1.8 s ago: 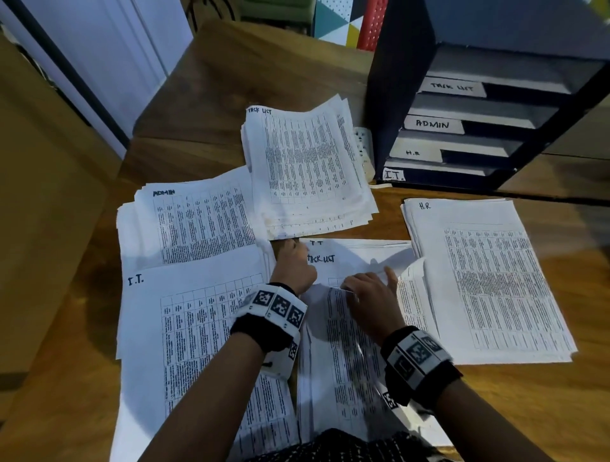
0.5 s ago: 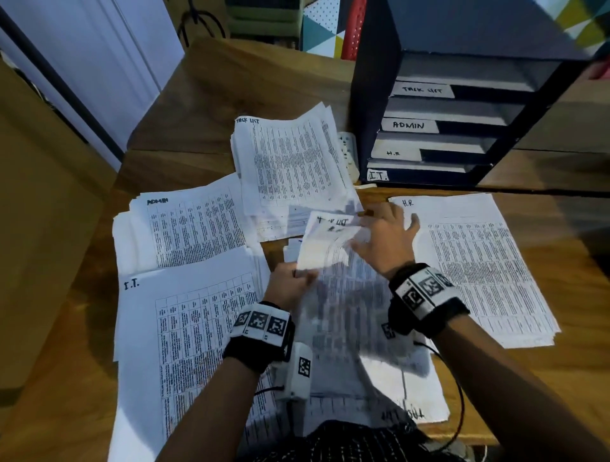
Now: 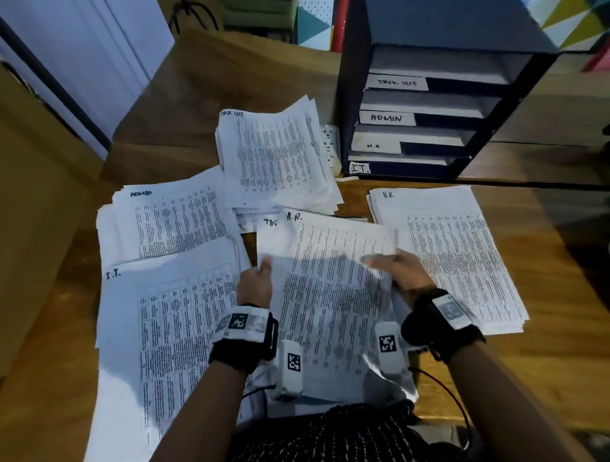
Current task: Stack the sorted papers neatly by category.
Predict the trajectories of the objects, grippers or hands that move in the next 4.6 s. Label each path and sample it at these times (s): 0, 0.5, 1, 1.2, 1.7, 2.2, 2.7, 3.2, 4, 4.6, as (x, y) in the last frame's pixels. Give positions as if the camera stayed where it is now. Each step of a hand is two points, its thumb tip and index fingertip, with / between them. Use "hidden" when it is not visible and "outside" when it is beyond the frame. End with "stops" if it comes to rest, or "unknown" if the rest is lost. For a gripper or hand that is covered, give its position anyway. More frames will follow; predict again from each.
H.R. printed sheet: (329, 305) (403, 260) (447, 257) (441, 254) (465, 260) stops
Task List sheet with wide margin: (270, 238) (311, 300) (311, 300) (311, 300) (335, 308) (310, 282) (230, 210) (183, 195) (261, 203) (275, 275)
bunch of Task List sheets: hidden hidden hidden hidden hidden hidden (329, 329) (337, 299) (339, 218) (358, 293)
left hand: (268, 253)/(272, 281) (352, 246)/(334, 240) (385, 241)/(390, 231) (379, 258)/(372, 252) (327, 298)/(261, 280) (247, 273)/(243, 257) (182, 254)/(178, 230) (153, 255)/(107, 236) (292, 231)/(282, 235) (261, 277)/(249, 289)
right hand: (367, 268)/(368, 257) (434, 215)/(427, 213) (489, 244)/(487, 244) (496, 243)/(497, 238) (384, 327)/(381, 323) (380, 415)/(355, 354) (392, 397)/(361, 371) (385, 313)/(387, 327) (385, 161)/(388, 165) (417, 280)/(412, 277)

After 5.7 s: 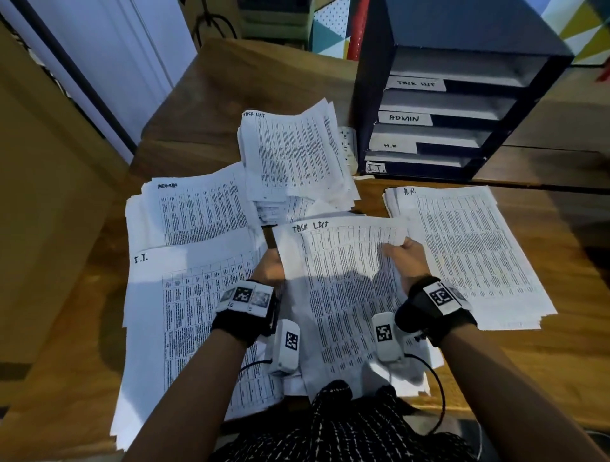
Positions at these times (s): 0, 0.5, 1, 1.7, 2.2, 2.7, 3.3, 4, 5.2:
bunch of Task List sheets: (348, 300) (349, 254) (336, 299) (402, 196) (357, 292) (370, 282) (355, 279) (371, 327) (334, 147)
bunch of H.R. sheets: hidden hidden hidden hidden hidden (293, 255) (280, 271) (337, 242) (240, 212)
left hand: (313, 259)/(314, 257) (269, 225)/(287, 245) (275, 229)/(289, 247) (297, 254)/(286, 269) (297, 267)/(300, 267) (288, 251)/(293, 259) (297, 240)/(292, 236) (289, 252)/(291, 249) (231, 211)/(230, 215)
right hand: (380, 251)/(378, 241) (411, 207)/(403, 195) (299, 291)/(295, 300) (452, 164)/(455, 186) (393, 260)/(403, 261) (425, 261)/(426, 250) (405, 243)/(414, 242) (422, 276)/(418, 262) (380, 157)/(379, 155)

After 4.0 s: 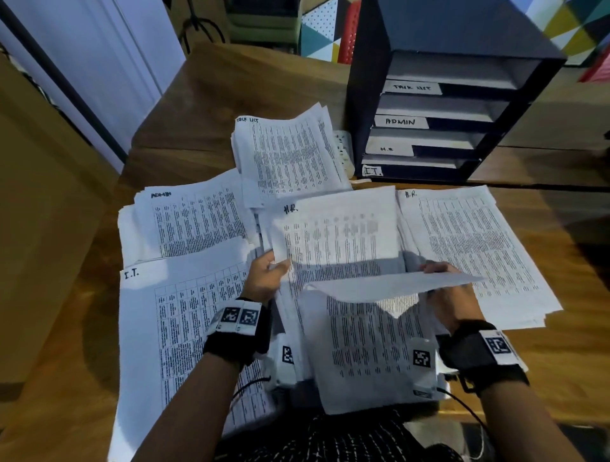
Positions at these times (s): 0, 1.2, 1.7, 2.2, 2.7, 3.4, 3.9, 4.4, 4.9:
Task List sheet with wide margin: hidden hidden hidden hidden hidden (246, 265) (239, 229) (276, 229) (311, 229)
bunch of Task List sheets: (376, 333) (339, 154) (293, 131) (282, 153) (288, 161) stops
bunch of H.R. sheets: (338, 248) (240, 221) (273, 274) (266, 275) (277, 231) (324, 283) (317, 276) (351, 278) (390, 268)
left hand: (290, 260)/(292, 257) (229, 220)/(228, 225) (237, 252)/(227, 259) (231, 244)/(234, 251) (222, 214)/(218, 211) (239, 255)/(244, 253) (262, 246)/(258, 265) (261, 244)/(259, 260) (330, 251)/(333, 252)
right hand: (424, 279)/(420, 266) (380, 161)/(380, 160) (327, 131)/(329, 127) (305, 170)/(308, 136) (342, 134)/(313, 156) (364, 279)/(375, 278) (356, 269)/(372, 272) (413, 280)/(413, 274) (440, 267)/(436, 252)

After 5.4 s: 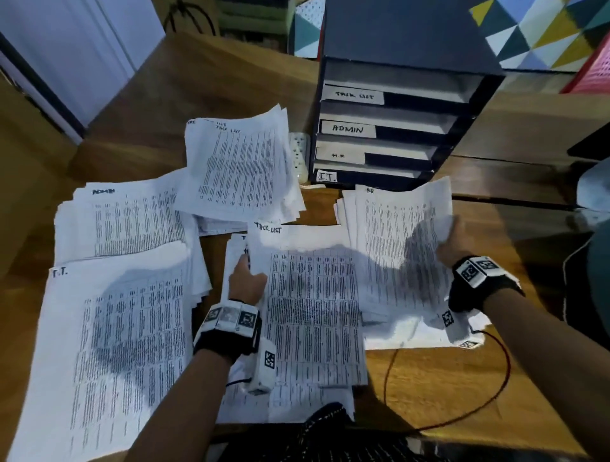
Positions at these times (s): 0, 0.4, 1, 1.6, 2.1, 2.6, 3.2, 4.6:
Task List sheet with wide margin: (310, 305) (308, 304) (233, 160) (226, 156) (229, 166) stops
H.R. printed sheet: hidden hidden (283, 335) (283, 335) (283, 335) (272, 332) (272, 333) (285, 213)
left hand: (265, 273)/(255, 259) (256, 276)/(261, 274) (200, 194)/(196, 191) (200, 191)/(188, 182) (254, 258)/(247, 234) (257, 272)/(242, 238) (247, 257)/(248, 251) (254, 209)/(255, 208)
right hand: (440, 248)/(451, 221) (431, 254)/(447, 219) (296, 228)/(293, 226) (279, 205)/(297, 189) (280, 257)/(282, 254) (278, 288)/(279, 270) (284, 279)/(288, 238) (347, 215)/(382, 190)

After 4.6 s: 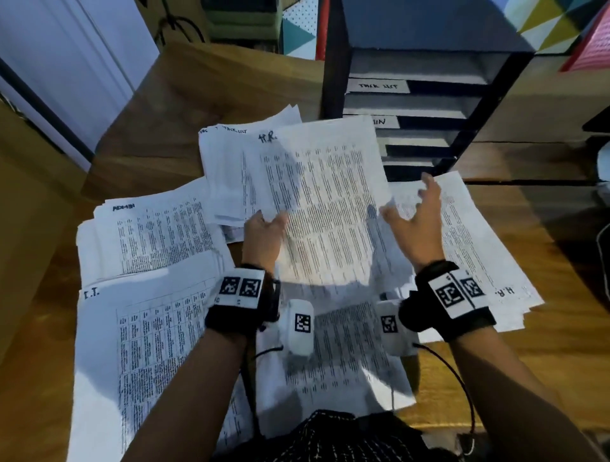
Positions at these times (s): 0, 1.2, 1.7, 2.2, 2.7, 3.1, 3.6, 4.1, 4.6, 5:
H.R. printed sheet: (324, 210) (444, 249) stops
Task List printed sheet: (334, 357) (334, 357) (334, 357) (313, 342) (318, 340) (313, 300) (257, 177) (239, 122) (247, 158) (256, 167)
left hand: (288, 210)/(291, 208) (314, 233)/(310, 234) (283, 270)/(262, 244) (305, 268)/(300, 285) (280, 264)/(269, 251) (278, 218)/(297, 232) (215, 174)/(220, 181) (213, 187)/(198, 175) (227, 201)/(222, 192) (279, 265)/(271, 247)
right hand: (385, 207)/(417, 178) (372, 248)/(369, 235) (314, 297)/(312, 277) (324, 308)/(321, 291) (314, 295)/(312, 293) (323, 231)/(321, 215) (324, 220)/(337, 209) (301, 187)/(300, 183) (300, 209)/(306, 199) (308, 286)/(306, 268)

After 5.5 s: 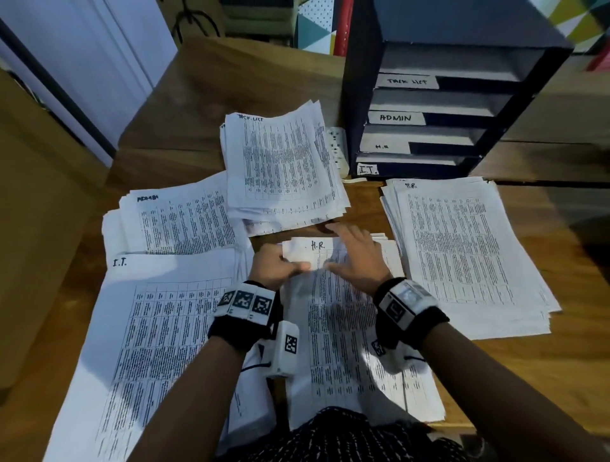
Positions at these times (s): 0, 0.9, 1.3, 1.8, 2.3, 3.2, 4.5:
bunch of H.R. sheets: (348, 329) (347, 330) (349, 330) (350, 327) (350, 332) (355, 222) (481, 257)
I.T. printed sheets: hidden hidden hidden hidden (285, 248) (285, 248) (336, 316)
left hand: (309, 265)/(302, 253) (299, 237)/(304, 254) (290, 240)/(298, 256) (291, 244)/(306, 252) (295, 245)/(312, 279) (310, 204)/(298, 201) (295, 260)/(278, 258)
right hand: (323, 261)/(326, 225) (326, 240)/(323, 246) (326, 244)/(323, 244) (327, 256)/(325, 253) (337, 273)/(329, 240) (408, 233)/(410, 229) (361, 277)/(368, 256)

